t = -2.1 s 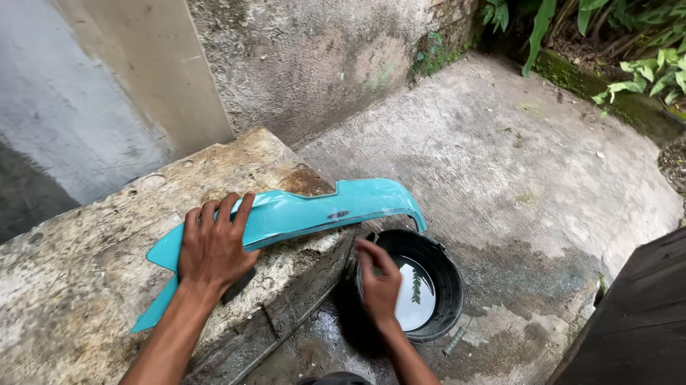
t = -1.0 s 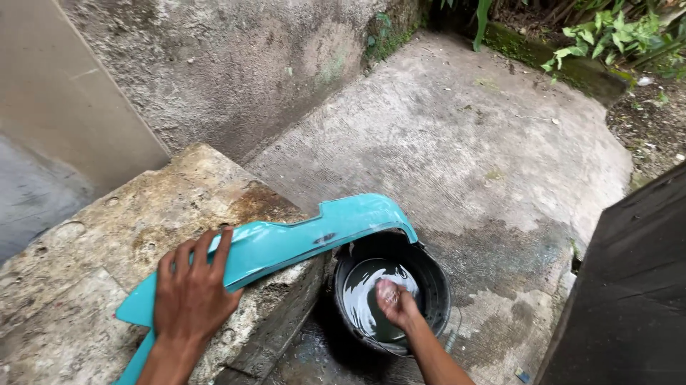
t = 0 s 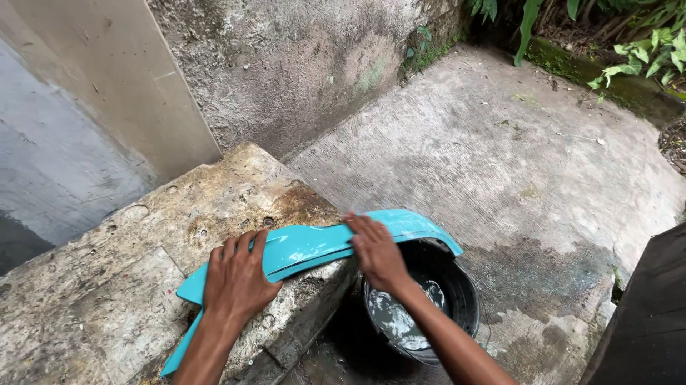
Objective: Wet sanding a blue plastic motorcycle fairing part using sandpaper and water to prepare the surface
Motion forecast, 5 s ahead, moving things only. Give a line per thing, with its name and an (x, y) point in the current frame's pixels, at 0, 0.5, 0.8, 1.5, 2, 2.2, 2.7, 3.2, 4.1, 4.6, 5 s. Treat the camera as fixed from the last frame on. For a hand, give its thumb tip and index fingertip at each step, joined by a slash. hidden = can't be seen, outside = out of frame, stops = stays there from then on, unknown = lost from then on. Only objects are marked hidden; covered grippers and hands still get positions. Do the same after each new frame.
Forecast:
left hand: (279, 281)/(261, 229) (273, 281)/(255, 228) (259, 280)/(258, 229) (265, 282)/(260, 230) (260, 283)/(255, 230) (266, 291)/(252, 234) stops
right hand: (355, 236)/(345, 215) (438, 286)/(439, 289) (426, 288)/(418, 289) (357, 213)/(340, 215) (450, 279)/(441, 280) (438, 298)/(425, 296) (402, 227)/(389, 229) (414, 247)/(429, 230) (440, 311)/(435, 314) (368, 205)/(357, 209) (381, 229)/(376, 218)

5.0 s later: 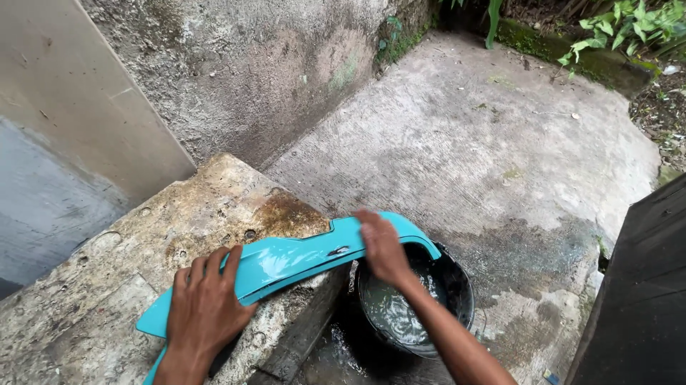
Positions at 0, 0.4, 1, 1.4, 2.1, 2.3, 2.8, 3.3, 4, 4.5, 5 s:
turquoise plastic motorcycle fairing: (277, 261) (265, 266) (367, 205) (300, 203) (214, 294) (204, 304) (218, 301) (220, 310) (216, 312) (202, 322) (208, 324)
left hand: (251, 303)/(234, 245) (233, 300)/(227, 242) (347, 278)/(295, 221) (311, 263)/(274, 187) (250, 315)/(238, 239) (238, 324)/(232, 251) (231, 295)/(261, 257) (239, 350)/(256, 271) (241, 346)/(255, 268) (228, 359)/(232, 275) (240, 362)/(239, 277)
right hand: (362, 225)/(356, 214) (433, 236)/(424, 239) (426, 162)/(423, 131) (355, 203)/(337, 183) (410, 277)/(406, 282) (419, 288)/(407, 292) (348, 238)/(345, 218) (435, 267)/(427, 268) (374, 246)/(379, 270) (417, 258)/(410, 267) (425, 241)/(411, 248)

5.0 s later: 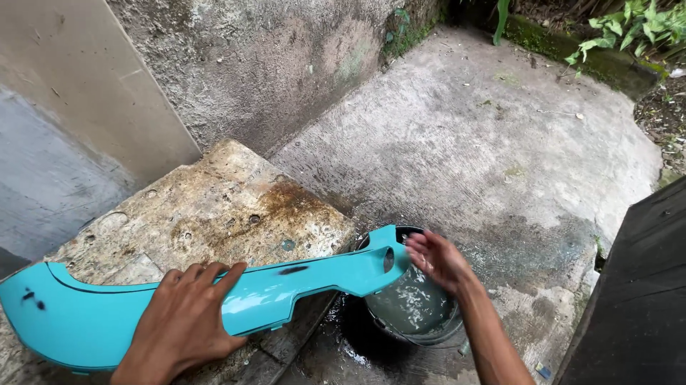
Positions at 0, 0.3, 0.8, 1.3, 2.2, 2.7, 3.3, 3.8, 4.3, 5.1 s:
turquoise plastic motorcycle fairing: (209, 305) (215, 302) (212, 305) (232, 300) (212, 292) (214, 296) (194, 305) (198, 306) (198, 308) (79, 336)
left hand: (241, 343)/(241, 260) (245, 336)/(244, 259) (245, 340)/(239, 260) (263, 327)/(255, 261) (232, 320)/(239, 247) (224, 295)/(254, 261) (207, 325)/(222, 273) (203, 307)/(233, 271) (231, 332)/(231, 272) (104, 357)/(53, 296)
right hand: (427, 230)/(413, 236) (379, 221)/(366, 239) (430, 290)/(429, 297) (415, 209)/(389, 217) (427, 282)/(427, 291) (381, 224)/(357, 221) (434, 235)/(427, 235) (432, 230)/(414, 233) (396, 225)/(383, 206) (296, 306)/(294, 296)

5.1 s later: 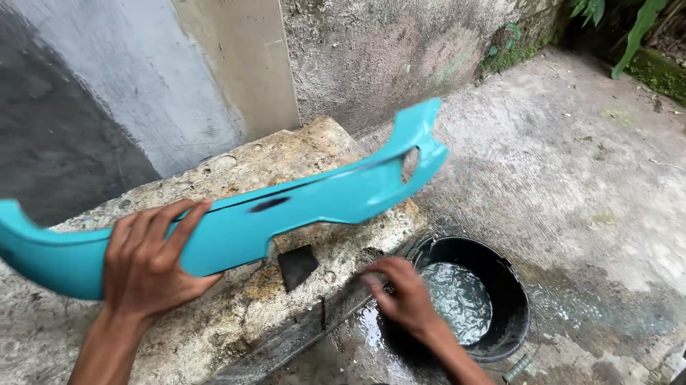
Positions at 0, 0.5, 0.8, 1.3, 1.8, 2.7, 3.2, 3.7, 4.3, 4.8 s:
turquoise plastic motorcycle fairing: (209, 237) (205, 250) (237, 267) (275, 271) (270, 269) (241, 289) (225, 293) (205, 317) (209, 320) (209, 311)
small black sandpaper piece: (297, 266) (397, 238) (482, 271) hidden hidden (488, 216) (385, 188) (390, 201) (333, 227) (333, 231)
left hand: (216, 263)/(206, 200) (217, 279)/(202, 216) (205, 264)/(224, 243) (251, 267)/(270, 248) (243, 252)/(267, 238) (253, 322)/(234, 256) (249, 316)/(220, 260) (279, 300)/(243, 270) (304, 295)/(269, 247) (308, 290)/(271, 248)
right hand: (365, 282)/(366, 273) (415, 239)/(397, 232) (474, 268)/(475, 272) (461, 331)/(462, 334) (454, 345)/(455, 342) (494, 218)/(493, 206) (392, 209)/(381, 186) (400, 216)/(389, 193) (355, 257)/(334, 230) (352, 259)/(331, 236)

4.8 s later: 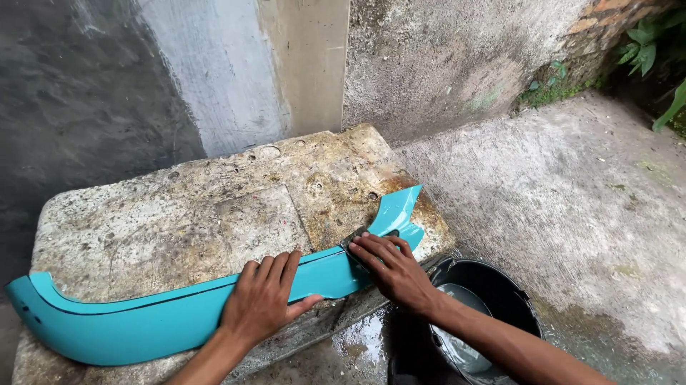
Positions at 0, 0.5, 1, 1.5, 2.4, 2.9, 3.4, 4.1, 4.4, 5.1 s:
turquoise plastic motorcycle fairing: (223, 304) (224, 304) (225, 309) (216, 308) (222, 311) (219, 316) (225, 319) stops
small black sandpaper piece: (357, 242) (358, 242) (372, 234) (353, 248) (396, 199) (399, 204) (403, 213) (402, 212) (372, 250) (394, 217)
left hand: (321, 296)/(291, 249) (323, 296)/(293, 247) (317, 298)/(288, 249) (318, 304)/(296, 248) (317, 302)/(314, 255) (318, 306)/(317, 263) (322, 310)/(294, 265) (325, 309)/(298, 262) stops
right hand: (367, 272)/(351, 246) (369, 266)/(352, 241) (375, 262)/(365, 237) (359, 268)/(348, 248) (397, 214)/(391, 198) (398, 226)/(392, 201) (403, 241)/(398, 212) (399, 241)/(400, 211) (377, 279)/(364, 256) (400, 245)/(390, 218)

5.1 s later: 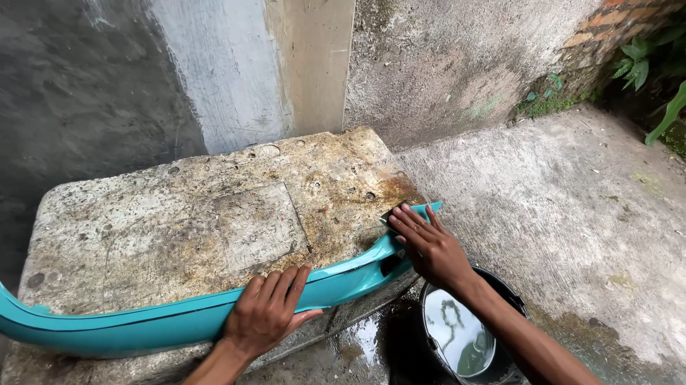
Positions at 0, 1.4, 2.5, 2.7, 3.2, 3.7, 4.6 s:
small black sandpaper piece: (394, 217) (371, 252) (374, 247) (391, 221) (389, 227) (381, 236) (376, 247)
right hand: (399, 244)/(391, 218) (374, 283)/(364, 255) (378, 277)/(368, 249) (393, 251)/(386, 222) (393, 253)/(383, 229) (390, 260)/(380, 237) (388, 271)/(373, 251)

